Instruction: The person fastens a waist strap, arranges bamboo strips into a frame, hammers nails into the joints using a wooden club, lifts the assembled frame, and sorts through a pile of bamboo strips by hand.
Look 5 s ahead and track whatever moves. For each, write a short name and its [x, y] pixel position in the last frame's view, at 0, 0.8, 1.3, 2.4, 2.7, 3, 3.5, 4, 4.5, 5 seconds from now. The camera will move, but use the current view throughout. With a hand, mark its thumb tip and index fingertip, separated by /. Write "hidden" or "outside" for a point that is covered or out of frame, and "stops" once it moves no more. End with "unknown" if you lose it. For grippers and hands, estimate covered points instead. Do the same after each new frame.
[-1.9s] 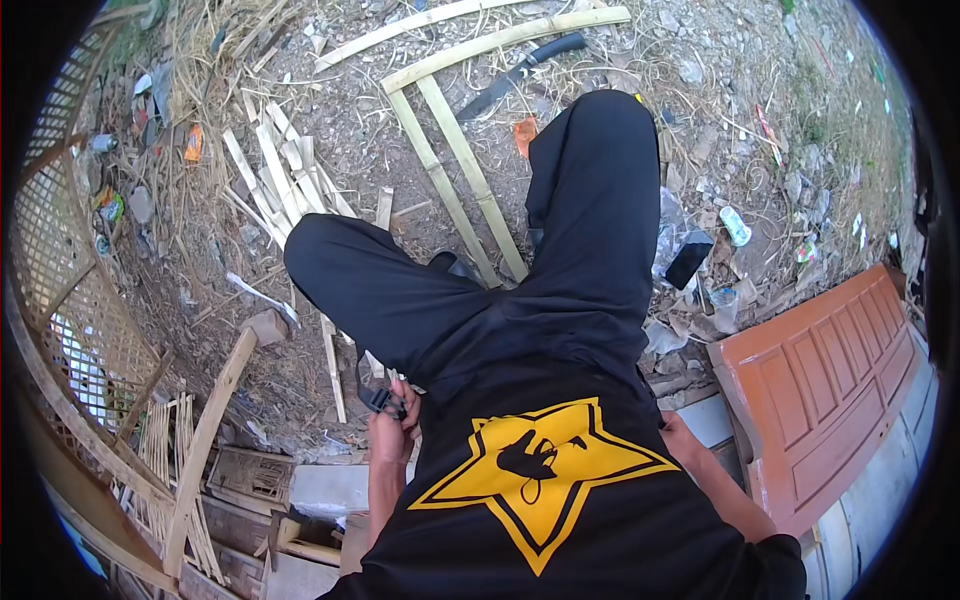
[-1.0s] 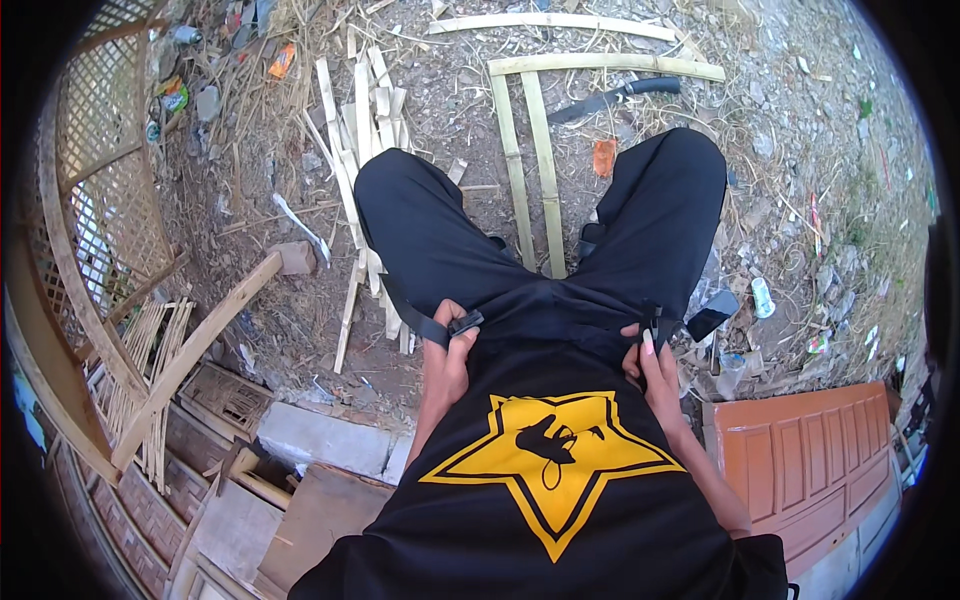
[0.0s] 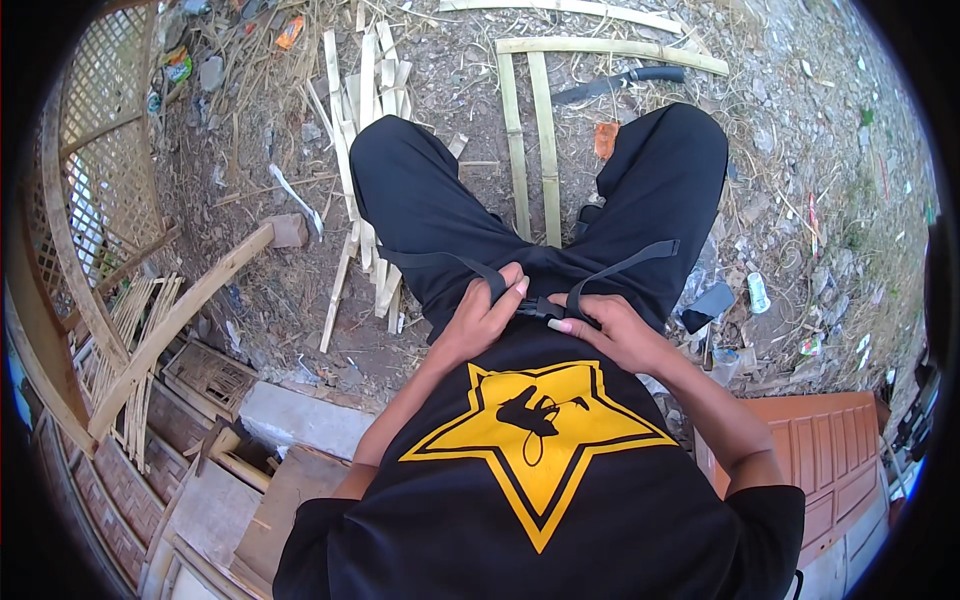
machete with black handle: [615, 82] [615, 82] [615, 82] [615, 82] [615, 82] [615, 82] [615, 82] [624, 93] [739, 106] [757, 143]
left hand: [520, 284]/[507, 294] [550, 311]/[547, 315] [501, 180]/[497, 178] [523, 118]/[511, 106] [542, 115]/[517, 98] [546, 113]/[516, 92] [538, 114]/[510, 88] [531, 113]/[509, 91] [546, 72]/[537, 50] [555, 67]/[559, 43]
right hand: [560, 328]/[552, 304] [567, 326]/[573, 319] [629, 63]/[621, 68] [597, 63]/[598, 43] [597, 64]/[599, 45] [592, 64]/[594, 45] [598, 74]/[599, 50] [627, 105]/[631, 90] [721, 110]/[746, 109] [711, 61]/[719, 46]

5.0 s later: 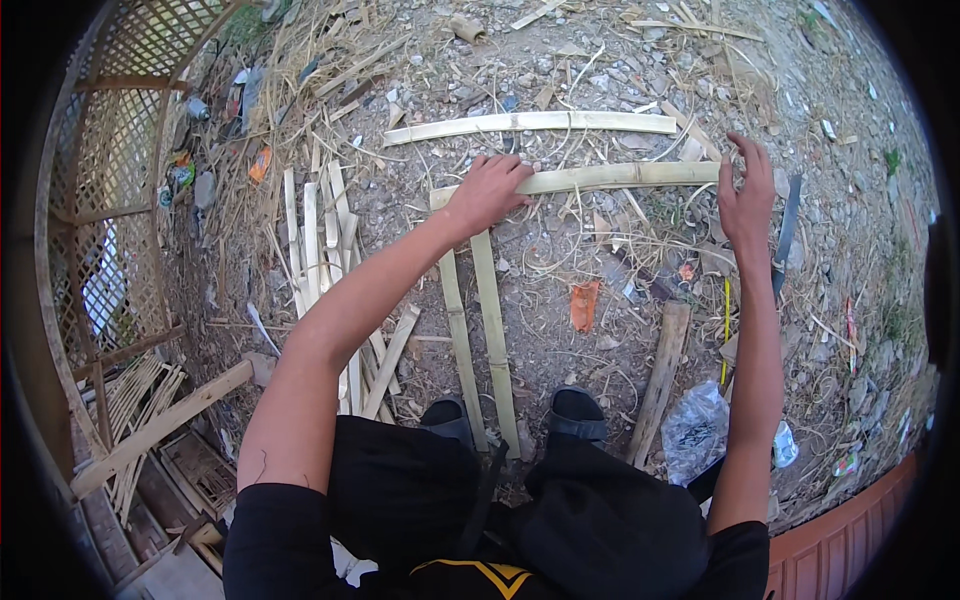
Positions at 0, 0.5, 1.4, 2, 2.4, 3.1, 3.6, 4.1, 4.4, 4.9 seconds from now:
bamboo frame with crossbar and two slats: [582, 177] [586, 177] [586, 171] [578, 146] [579, 141] [579, 141] [578, 139] [573, 111] [598, 123] [608, 144]
bamboo strip with one green side: [531, 120] [526, 115] [582, 292] [578, 295] [575, 291] [588, 291] [589, 285] [558, 274] [557, 279] [564, 291]
left hand: [527, 204]/[529, 170] [507, 175]/[503, 162] [498, 196]/[498, 171] [495, 164]/[493, 142] [498, 161]/[492, 140] [494, 164]/[491, 142] [495, 164]/[492, 142] [479, 138]/[480, 111] [499, 140]/[505, 113] [514, 157]/[523, 130]
right hand: [720, 160]/[728, 134] [636, 131]/[638, 112] [616, 413]/[630, 402] [596, 416]/[613, 408] [590, 413]/[605, 406] [599, 412]/[614, 405] [595, 403]/[611, 392] [543, 382]/[561, 375] [556, 282]/[568, 277] [566, 179]/[565, 186]

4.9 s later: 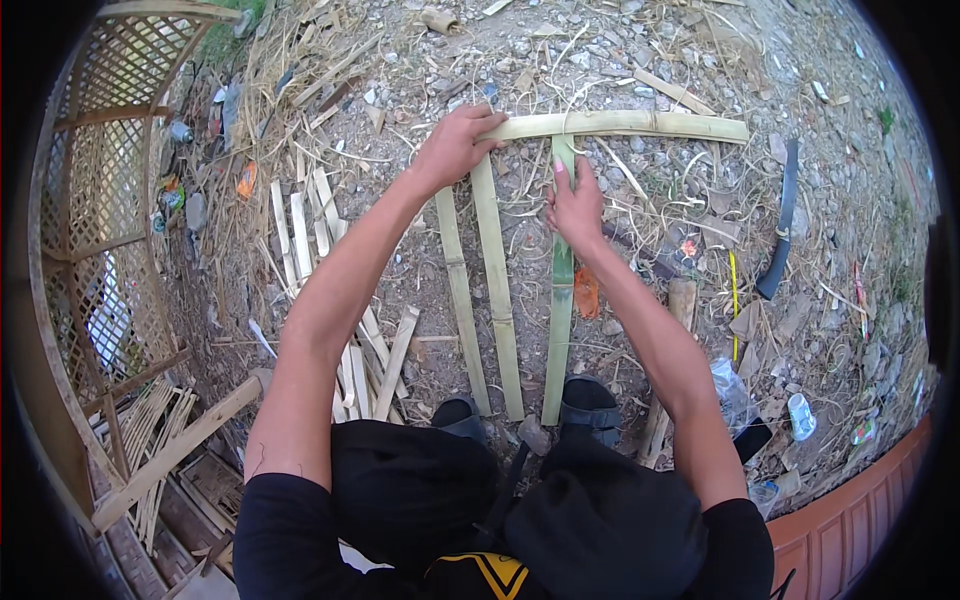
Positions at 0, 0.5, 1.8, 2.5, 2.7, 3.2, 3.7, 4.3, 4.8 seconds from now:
bamboo strip with one green side: [562, 277] hidden [536, 294] [517, 370] stops
left hand: [497, 144]/[503, 116] [499, 150]/[504, 121] [505, 153]/[510, 122] [439, 245]/[444, 221] [449, 246]/[437, 232] [473, 276]/[460, 270] [466, 269]/[452, 263] [457, 265]/[442, 255] [451, 285]/[440, 280]

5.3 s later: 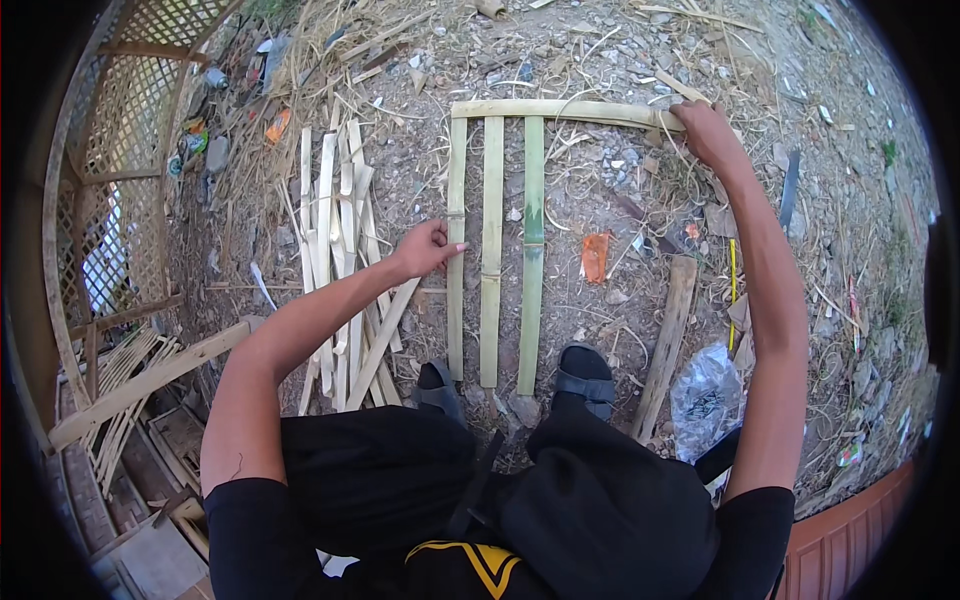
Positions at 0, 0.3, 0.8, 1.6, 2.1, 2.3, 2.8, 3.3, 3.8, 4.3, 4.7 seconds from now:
bamboo frame with crossbar and two slats: [600, 111] [599, 122] [583, 152] [584, 157] [582, 159] [585, 160] [589, 164] [576, 162] stops
gray-brown stone: [523, 409] hidden hidden [528, 394] [543, 375] [599, 299] [611, 230] [611, 240] [601, 237] stops
small metal nail: hidden hidden hidden hidden hidden hidden hidden hidden hidden [712, 373] [629, 247]
left hand: [464, 247]/[453, 244] [459, 270]/[449, 266] [450, 302]/[440, 290] [532, 412]/[542, 390] [559, 395]/[543, 363] [617, 315]/[587, 289] [629, 219]/[591, 246] [615, 226]/[577, 252] [578, 235]/[569, 260] [614, 268]/[597, 284] [621, 267]/[624, 240]
right hand: [687, 127]/[676, 116] [697, 140]/[683, 121] [677, 165]/[661, 148] [673, 171]/[658, 153] [671, 174]/[657, 153] [672, 178]/[654, 149] [685, 193]/[678, 167] [704, 410]/[714, 393] [711, 409]/[712, 404] [707, 370]/[710, 370] [637, 230]/[619, 238]

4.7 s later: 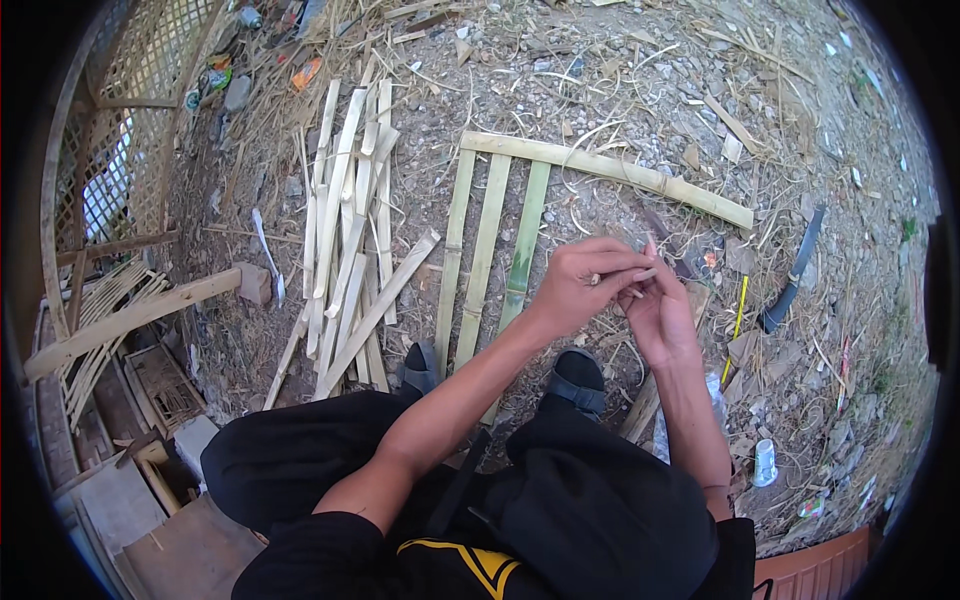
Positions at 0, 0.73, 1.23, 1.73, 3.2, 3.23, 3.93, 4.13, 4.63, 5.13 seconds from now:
wooden club: [642, 408] [642, 408] [671, 355] [666, 324] [636, 309] stops
small metal nail: [650, 264] [565, 204] [534, 143] [542, 151] [537, 147] [538, 145] [542, 142] [540, 148] stops
left hand: [639, 283]/[647, 257] [560, 218]/[560, 206] [532, 146]/[529, 143] [543, 153]/[538, 146] [539, 146]/[534, 143] [539, 146]/[535, 142] [539, 148]/[543, 136] [541, 152]/[538, 137] [538, 151]/[535, 141] [537, 156]/[533, 145]
right hand: [660, 249]/[641, 253] [639, 273]/[657, 261] [633, 400]/[664, 402] [644, 391]/[667, 375] [622, 380]/[640, 361] stops

